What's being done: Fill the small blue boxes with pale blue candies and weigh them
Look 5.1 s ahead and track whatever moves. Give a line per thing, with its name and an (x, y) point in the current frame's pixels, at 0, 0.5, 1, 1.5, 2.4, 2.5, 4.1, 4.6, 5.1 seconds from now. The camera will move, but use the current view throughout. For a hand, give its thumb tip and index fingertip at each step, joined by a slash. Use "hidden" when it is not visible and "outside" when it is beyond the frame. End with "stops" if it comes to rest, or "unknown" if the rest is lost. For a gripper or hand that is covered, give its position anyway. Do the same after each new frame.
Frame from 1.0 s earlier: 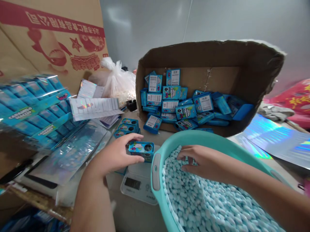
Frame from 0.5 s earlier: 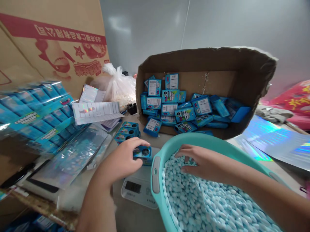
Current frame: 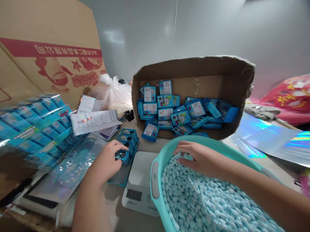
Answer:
small blue candy box: (151, 132) (148, 133) (154, 131) (182, 149) (181, 147) (181, 147) (188, 148) (186, 144) (187, 147)
handful of pale blue candies: hidden hidden hidden hidden hidden hidden hidden (181, 188) (187, 172)
left hand: (116, 159)/(128, 150) (126, 156)/(123, 134) (141, 147)/(129, 124) (188, 147)/(176, 135) (185, 152)/(177, 139) (185, 151)/(177, 139) (186, 156)/(186, 140) (187, 153)/(183, 136) (186, 154)/(184, 139)
right hand: (177, 158)/(173, 157) (151, 142)/(149, 128) (161, 147)/(147, 117) (210, 170)/(206, 161) (196, 185)/(182, 169) (203, 170)/(188, 160) (171, 165)/(164, 162) (182, 214)/(164, 166) (183, 187)/(182, 181)

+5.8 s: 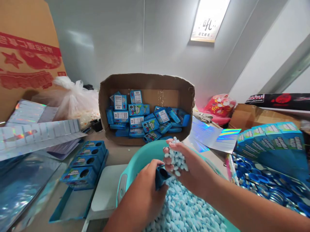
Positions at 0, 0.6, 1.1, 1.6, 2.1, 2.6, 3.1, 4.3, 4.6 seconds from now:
small blue candy box: (162, 176) (163, 178) (163, 181) (163, 180) (163, 179) (163, 179) (158, 168) (150, 159) (152, 159)
handful of pale blue candies: (176, 159) (170, 159) (170, 160) (169, 164) (167, 163) (161, 166) hidden hidden hidden
left hand: (165, 186)/(167, 168) (168, 186)/(168, 162) (170, 187)/(168, 162) (169, 188)/(171, 162) (167, 186)/(165, 165) (166, 186)/(165, 167) (160, 171)/(159, 157) (155, 162)/(151, 151) (154, 163)/(152, 152)
right hand: (169, 144)/(169, 145) (168, 141)/(168, 146) (173, 140)/(171, 150) (172, 142)/(172, 155) (169, 144)/(166, 157) (170, 148)/(159, 156) (167, 160)/(154, 144) (171, 174)/(165, 163) outside/(148, 197)

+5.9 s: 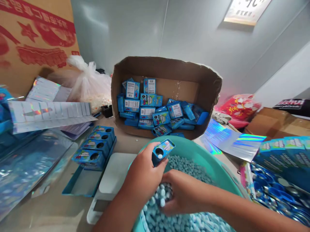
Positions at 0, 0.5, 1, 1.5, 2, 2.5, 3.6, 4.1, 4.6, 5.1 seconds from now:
small blue candy box: (163, 152) (171, 171) (169, 177) (169, 175) (170, 171) (166, 165) (162, 164) (161, 166) (163, 167) (164, 168)
handful of pale blue candies: hidden (188, 156) (177, 161) (175, 168) (172, 161) hidden hidden hidden hidden hidden
left hand: (165, 159)/(163, 145) (176, 179)/(180, 169) (178, 187)/(182, 165) (176, 182)/(180, 161) (176, 183)/(175, 160) (174, 172)/(172, 156) (170, 169)/(169, 153) (174, 167)/(174, 157) (173, 171)/(176, 158) (175, 172)/(179, 160)

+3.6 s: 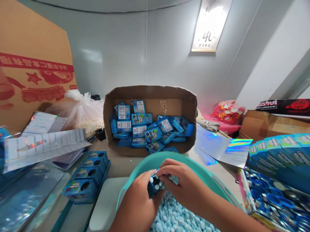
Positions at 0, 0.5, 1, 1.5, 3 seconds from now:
small blue candy box: (155, 184) (154, 186) (156, 188) (157, 188) (102, 171)
left hand: (161, 188)/(160, 171) (163, 186)/(164, 174) (162, 191)/(165, 176) (164, 192)/(168, 178) (106, 167)/(83, 146)
right hand: (161, 176)/(154, 180) (162, 180)/(155, 180) (160, 188)/(151, 187) (159, 184)/(153, 186) (148, 213)/(143, 201)

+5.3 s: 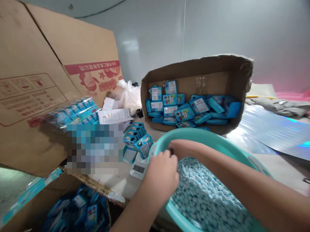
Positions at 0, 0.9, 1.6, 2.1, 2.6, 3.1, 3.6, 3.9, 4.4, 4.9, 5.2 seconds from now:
single pale blue candy: hidden hidden (185, 170) (139, 136) (141, 139) (141, 141) hidden hidden hidden hidden hidden
left hand: (179, 172)/(179, 169) (183, 183)/(182, 178) (180, 175)/(186, 172) (139, 136)/(139, 136) (141, 138)/(141, 139) (139, 140)/(140, 142) (188, 185)/(188, 175) (202, 207)/(200, 197) (211, 202)/(211, 200) (213, 202)/(214, 198) (215, 203)/(214, 198)
right hand: (165, 148)/(168, 147) (176, 126)/(179, 131) stops

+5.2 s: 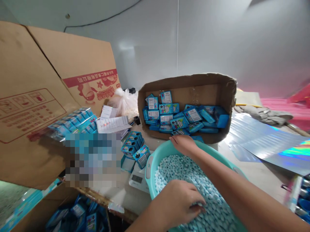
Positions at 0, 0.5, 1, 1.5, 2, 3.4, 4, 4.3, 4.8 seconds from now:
small blue candy box: (142, 157) (142, 157) (142, 157) (142, 157) (142, 157) (140, 157) (123, 156) stops
small blue candy box: (180, 123) (180, 123) (180, 123) (180, 123) (180, 123) (180, 123) (180, 123) (180, 123) (176, 129)
single pale blue candy: (200, 204) (163, 175) (137, 155) (139, 154) hidden hidden hidden hidden hidden
left hand: (205, 213)/(204, 208) (204, 203)/(201, 197) (136, 155)/(138, 151) (139, 154)/(141, 151) (153, 160)/(155, 155) (136, 163)/(137, 158) (131, 152)/(126, 155) (132, 154)/(129, 157) (146, 163)/(134, 153)
right hand: (170, 138)/(175, 143) (171, 137)/(174, 143) (169, 141)/(174, 141) (170, 139)/(174, 142) (170, 140)/(174, 141) (171, 137)/(174, 142) (170, 138)/(172, 138) (187, 123)/(183, 115) (182, 130)/(175, 125)

